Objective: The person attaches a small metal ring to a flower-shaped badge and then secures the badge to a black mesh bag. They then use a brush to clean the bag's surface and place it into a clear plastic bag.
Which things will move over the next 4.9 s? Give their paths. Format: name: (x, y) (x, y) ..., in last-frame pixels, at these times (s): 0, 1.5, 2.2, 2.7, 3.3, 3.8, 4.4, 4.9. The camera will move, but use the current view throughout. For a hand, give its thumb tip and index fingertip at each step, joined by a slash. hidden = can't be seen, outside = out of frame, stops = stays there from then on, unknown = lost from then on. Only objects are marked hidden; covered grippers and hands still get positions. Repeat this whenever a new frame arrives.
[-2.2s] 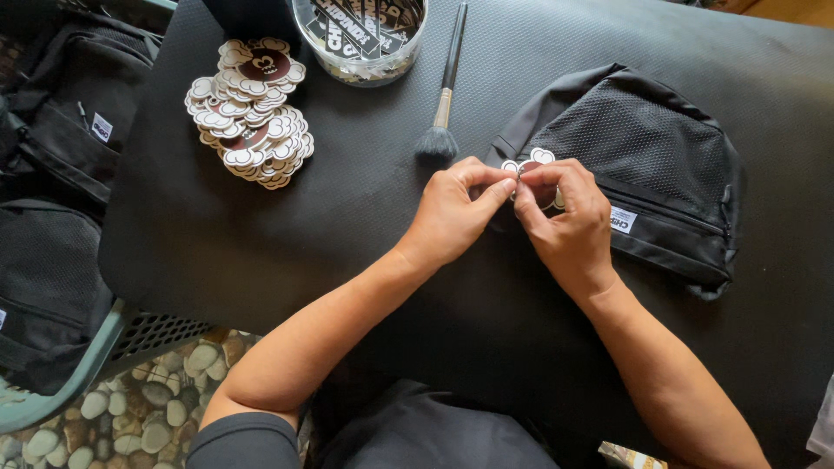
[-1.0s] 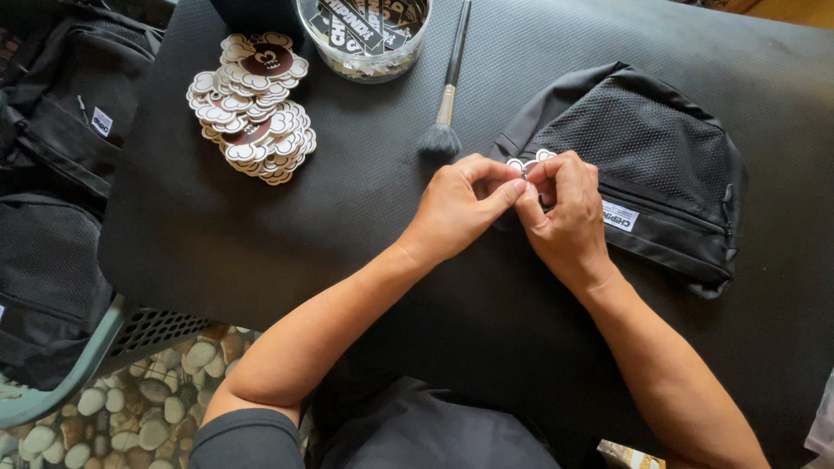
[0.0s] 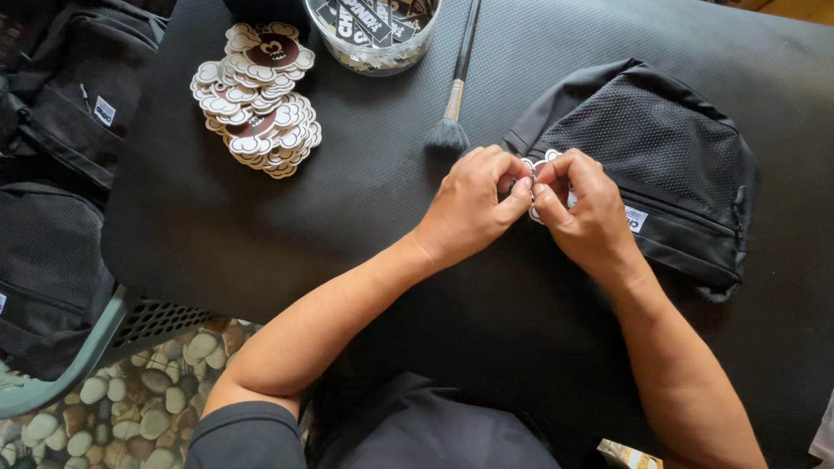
small metal ring: (533, 179) (540, 183) (535, 160) (545, 157) (555, 153) stops
left hand: (532, 181)/(525, 181) (539, 194)/(532, 189) (532, 166)/(532, 161) (542, 159)/(540, 153) (544, 174)/(546, 156) (534, 181)/(530, 176) (522, 179)/(538, 175) (534, 173)/(540, 161)
right hand: (536, 186)/(542, 184) (542, 185)/(546, 177) (533, 194)/(542, 155) (547, 175)/(554, 149) (556, 168)/(564, 144) (560, 165)/(566, 147) (554, 167)/(558, 149) (561, 169)/(561, 151)

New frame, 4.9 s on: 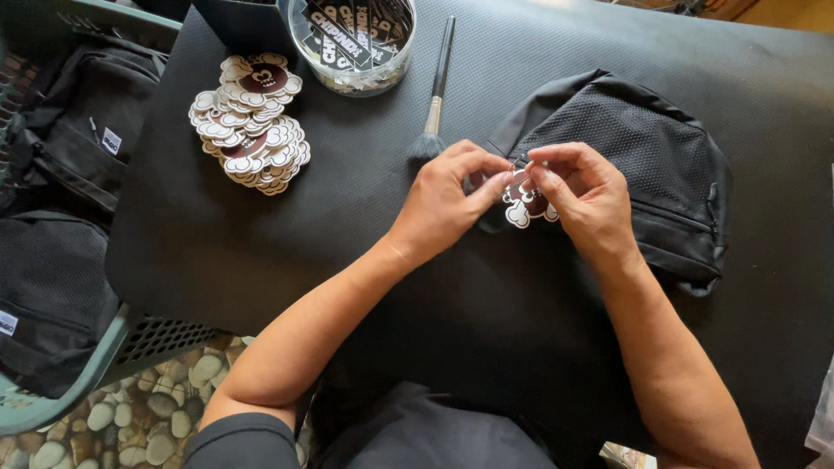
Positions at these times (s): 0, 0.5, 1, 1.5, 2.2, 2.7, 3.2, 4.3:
small metal ring: (525, 163) (535, 162) (537, 163) (538, 161) (533, 162) (543, 165) (533, 170) (533, 180)
left hand: (507, 179)/(512, 168) (526, 177)/(532, 165) (531, 177)/(535, 164) (529, 172)/(530, 169) (530, 174)/(530, 172) (539, 178)/(541, 163) (532, 174)/(531, 167) (521, 184)/(520, 182)
right hand: (533, 174)/(533, 158) (532, 168)/(530, 159) (535, 166)/(528, 152) (536, 167)/(538, 158) (534, 168)/(539, 158) (548, 158)/(549, 153) (538, 168)/(540, 143) (549, 191)/(542, 175)

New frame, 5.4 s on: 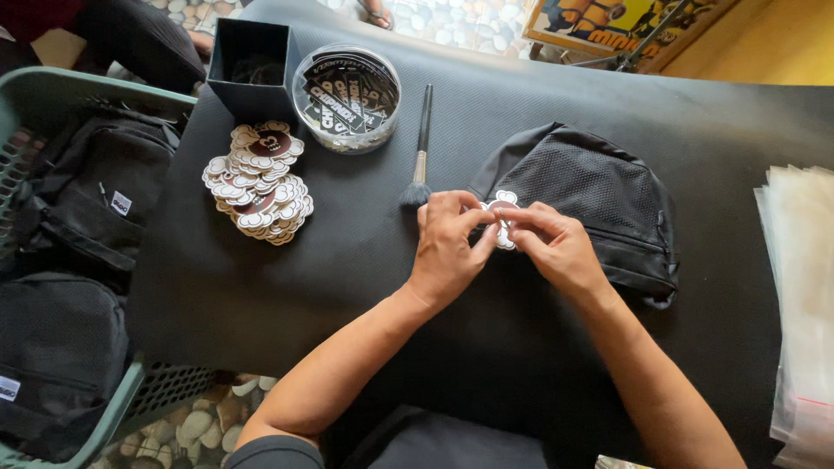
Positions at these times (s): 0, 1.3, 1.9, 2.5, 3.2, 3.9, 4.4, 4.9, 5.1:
right hand: (506, 233)/(497, 210) (501, 229)/(492, 217) (501, 233)/(497, 220) (504, 224)/(502, 203) (507, 219)/(499, 207) (502, 223)/(501, 217) (505, 218)/(505, 214) (520, 213)/(530, 202) (504, 228)/(507, 225)

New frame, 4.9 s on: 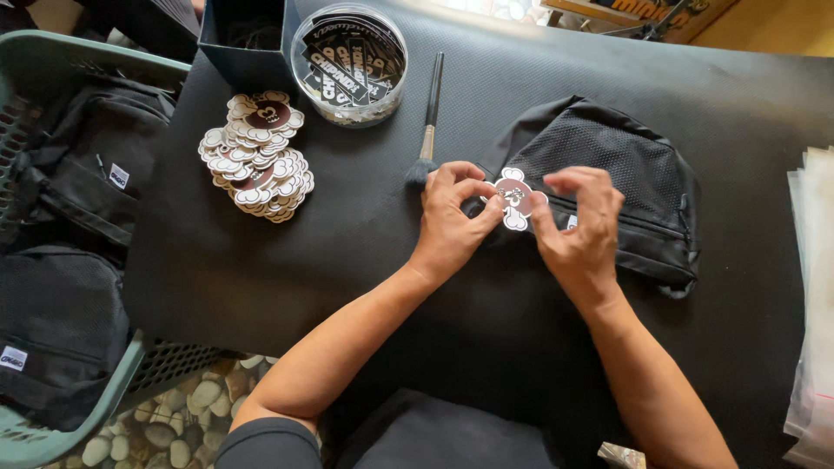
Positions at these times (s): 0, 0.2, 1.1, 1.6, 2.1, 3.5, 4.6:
right hand: (532, 194)/(544, 181) (514, 210)/(517, 206) (509, 198)/(509, 194) (510, 196)/(511, 191) stops

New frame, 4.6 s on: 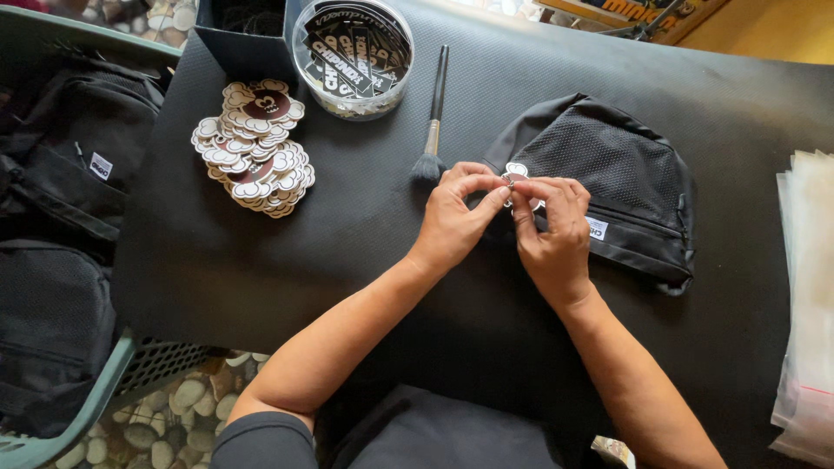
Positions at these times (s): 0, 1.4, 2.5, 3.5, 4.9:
left hand: (506, 191)/(507, 186) (516, 211)/(519, 200) (518, 214)/(516, 204) (523, 207)/(520, 202) (523, 206)/(520, 199)
right hand: (511, 192)/(517, 185) (528, 197)/(526, 194) stops

